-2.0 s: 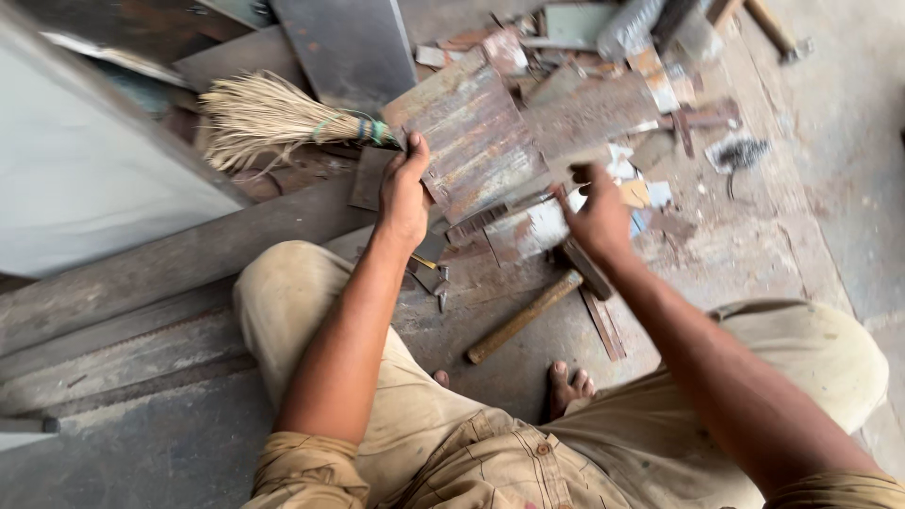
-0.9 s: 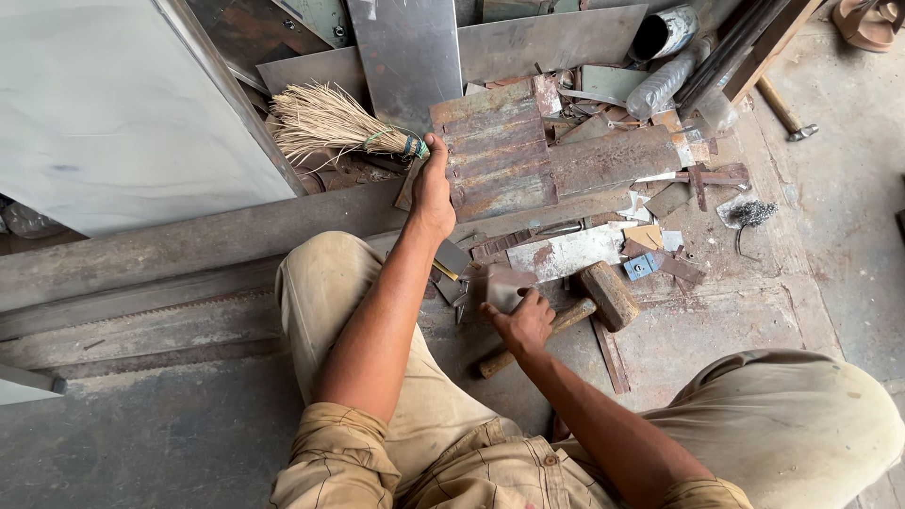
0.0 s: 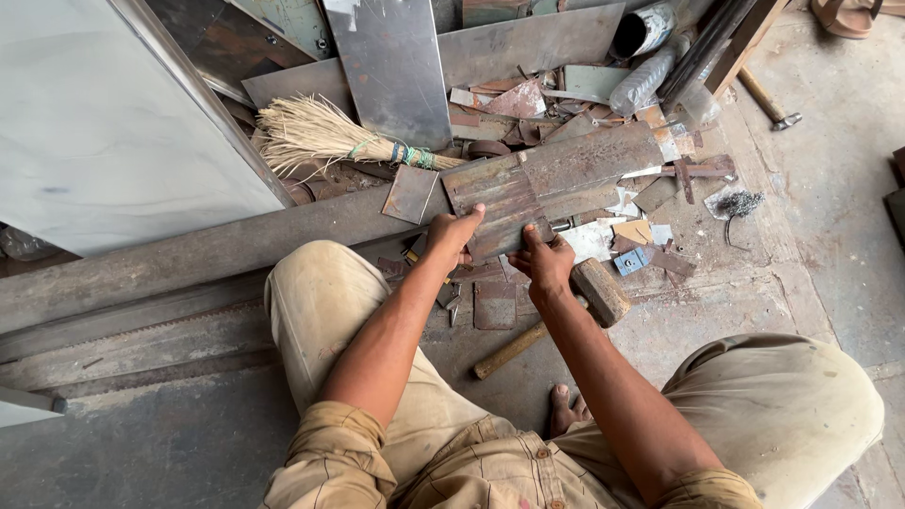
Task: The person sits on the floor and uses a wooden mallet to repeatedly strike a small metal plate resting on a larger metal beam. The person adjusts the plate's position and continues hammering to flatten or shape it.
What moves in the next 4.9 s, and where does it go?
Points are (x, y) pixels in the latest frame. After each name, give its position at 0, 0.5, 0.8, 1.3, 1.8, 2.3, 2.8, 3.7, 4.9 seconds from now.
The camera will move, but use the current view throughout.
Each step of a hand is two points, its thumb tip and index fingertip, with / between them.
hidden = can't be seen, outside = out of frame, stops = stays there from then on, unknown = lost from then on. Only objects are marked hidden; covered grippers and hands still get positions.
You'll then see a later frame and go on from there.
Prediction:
rusty streaked metal plate: (495, 205) (503, 201) (513, 192) (495, 195) (489, 200) (487, 198) (493, 193) (471, 207) (499, 180)
left hand: (489, 198)/(478, 221) (483, 203)/(457, 212) (506, 222)/(494, 174) (491, 228)/(476, 173) (483, 228)/(481, 148) (487, 198)/(470, 175) (486, 190)/(481, 170) (470, 199)/(469, 189) (490, 174)/(497, 139)
right hand: (528, 219)/(529, 227) (540, 213)/(547, 219) (569, 204)/(531, 218) (534, 262)/(515, 284) (501, 266)/(495, 285) (537, 282)/(529, 300) (538, 312)/(566, 299) (521, 335)/(538, 318) (520, 323)/(545, 306)

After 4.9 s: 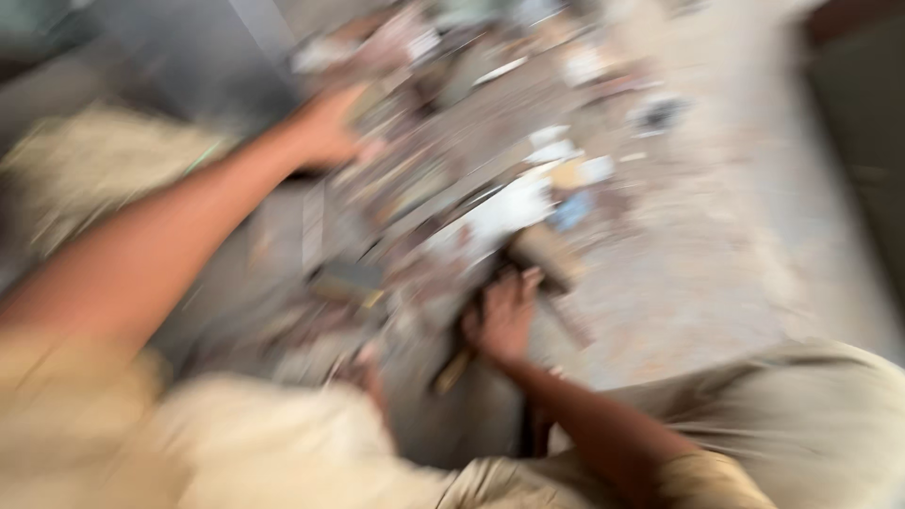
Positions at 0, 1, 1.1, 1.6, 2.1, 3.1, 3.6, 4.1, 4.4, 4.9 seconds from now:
wooden mallet: (520, 280) (534, 280) (534, 266) (540, 234) (495, 282) (497, 283) (526, 272) (490, 290) (475, 310) (518, 238)
left hand: (382, 151)/(377, 100) (381, 181)/(357, 85) (379, 179)/(358, 84) (379, 179)/(357, 85) (383, 178)/(357, 83) stops
right hand: (470, 313)/(492, 286) (503, 293)/(508, 301) (506, 286)/(510, 294) (513, 272)/(521, 273) (475, 302)/(494, 275) (512, 306)/(505, 277) (519, 268)/(526, 253) (475, 287)/(476, 268) (466, 296)/(464, 275) (513, 245)/(511, 231)

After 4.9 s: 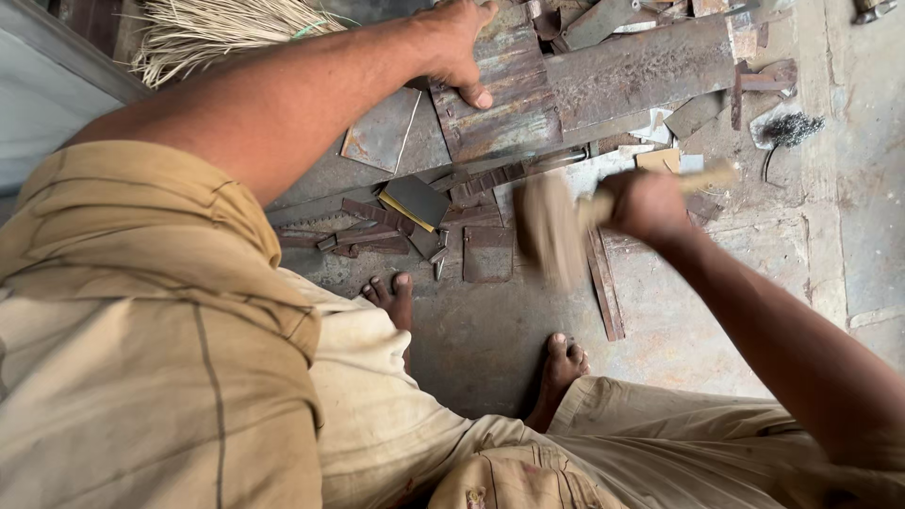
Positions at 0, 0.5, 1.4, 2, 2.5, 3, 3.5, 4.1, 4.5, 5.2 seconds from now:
wooden mallet: (591, 212) (585, 200) (549, 254) (531, 212) (591, 224) (578, 262) (541, 204) (566, 305) (613, 274) (604, 198)
right hand: (584, 218)/(586, 203) (595, 201)/(601, 198) (553, 248)/(555, 239) (542, 226)/(544, 214) (603, 229)/(598, 210) (587, 246)/(565, 234) (557, 210)/(557, 207) (585, 313)/(581, 295) (632, 281)/(601, 259) (613, 238)/(626, 217)

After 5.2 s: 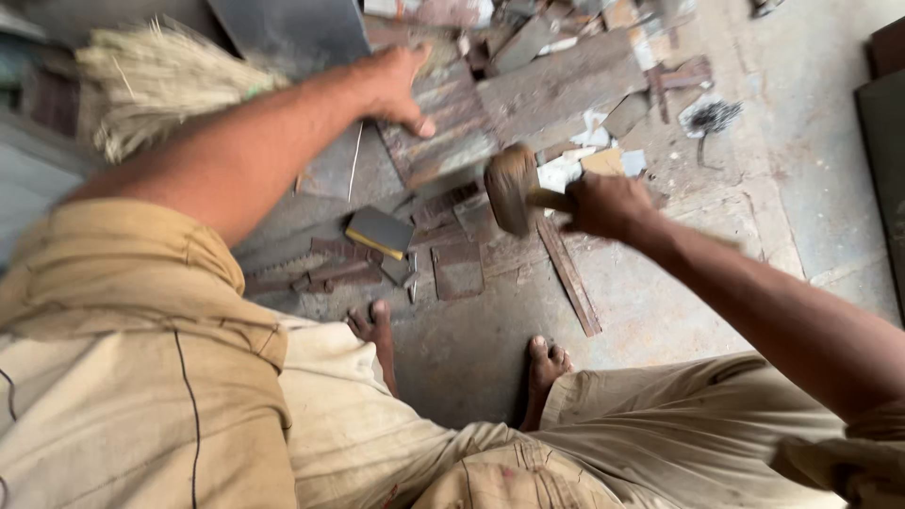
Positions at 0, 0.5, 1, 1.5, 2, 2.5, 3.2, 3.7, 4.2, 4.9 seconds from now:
rusty streaked metal plate: (438, 124) (452, 137) (483, 149) (465, 156) (471, 164) (473, 167) stops
wooden mallet: (554, 201) (636, 257) (717, 89) (731, 25) outside (529, 32) outside outside (701, 24) (670, 52)
left hand: (426, 135)/(421, 50) (445, 136)/(457, 130) (497, 207)/(514, 178) (491, 200)/(489, 164) (502, 200)/(498, 172) (503, 202)/(495, 179) (499, 199)/(496, 177) (506, 208)/(501, 179) stops
right hand: (568, 236)/(578, 215) (657, 280)/(672, 266) (686, 174)/(684, 183) (700, 113)/(716, 49) (618, 42)/(630, 48) (567, 102)/(576, 105) outside (678, 69)/(714, 38) (681, 122)/(697, 111) (638, 148)/(656, 141)

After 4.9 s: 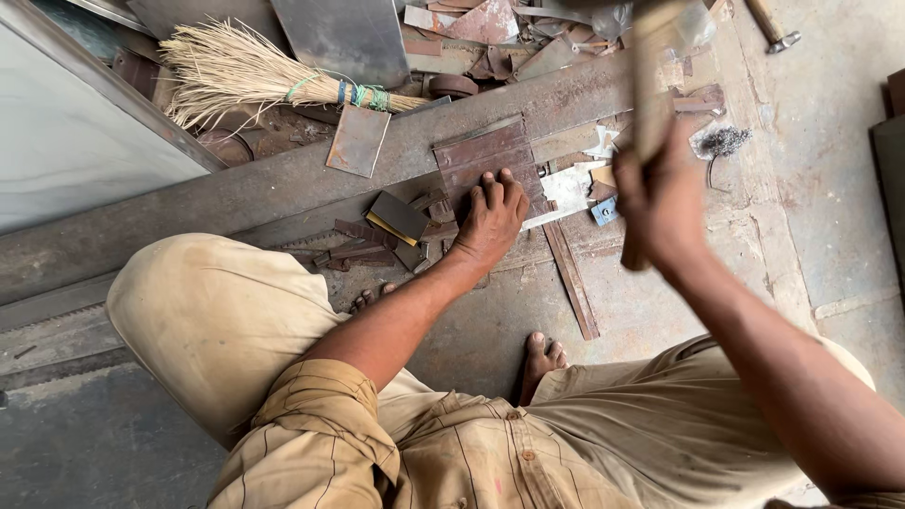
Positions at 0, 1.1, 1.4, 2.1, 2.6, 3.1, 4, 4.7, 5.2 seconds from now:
rusty streaked metal plate: (489, 173) (485, 170) (489, 174) (474, 93) (487, 163) (492, 166) (492, 164) (486, 162) (496, 156)
wooden mallet: (653, 68) (510, 115) (535, 129) (712, 72) (685, 81) (651, 61) (549, 91) (567, 115) (560, 113)
left hand: (507, 209)/(510, 180) (508, 210)/(514, 179) (506, 212)/(512, 179) (471, 133)/(455, 116) (484, 193)/(488, 194) (490, 198)/(494, 199) (491, 195)/(499, 201) (483, 196)/(501, 209) (510, 176)/(476, 97)
right hand: (623, 148)/(641, 145) (533, 189)/(561, 185) (560, 191)/(583, 184) (673, 134)/(679, 132) (637, 171)/(658, 164) (610, 143)/(623, 145) (552, 169)/(568, 169) (573, 177)/(591, 189) (564, 174)/(578, 186)

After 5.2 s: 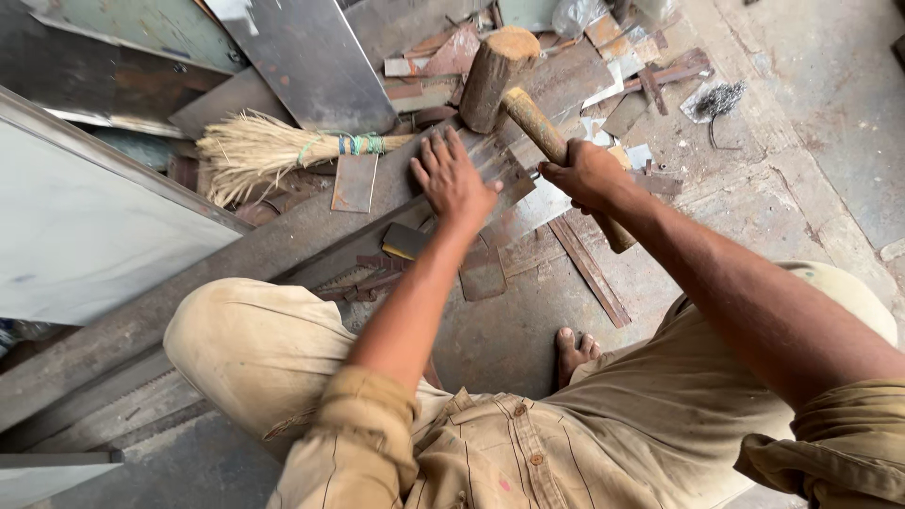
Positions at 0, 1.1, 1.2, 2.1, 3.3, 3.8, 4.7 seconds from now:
rusty streaked metal plate: (478, 167) (439, 164) (440, 162) (435, 154) (446, 154) stops
wooden mallet: (526, 113) (582, 114) (581, 111) (583, 112) (595, 154) (635, 98) (572, 211)
left hand: (497, 181)/(445, 119) (459, 187)/(444, 107) (462, 187)/(440, 91) (450, 180)/(436, 88) (457, 175)/(435, 84) (453, 177)/(433, 85) (461, 175)/(438, 85)
right hand: (544, 167)/(564, 175) (579, 162)/(593, 178) (578, 163)/(593, 179) (581, 165)/(594, 179) (587, 203)/(596, 198) (606, 152)/(622, 165) (578, 229)/(584, 206)

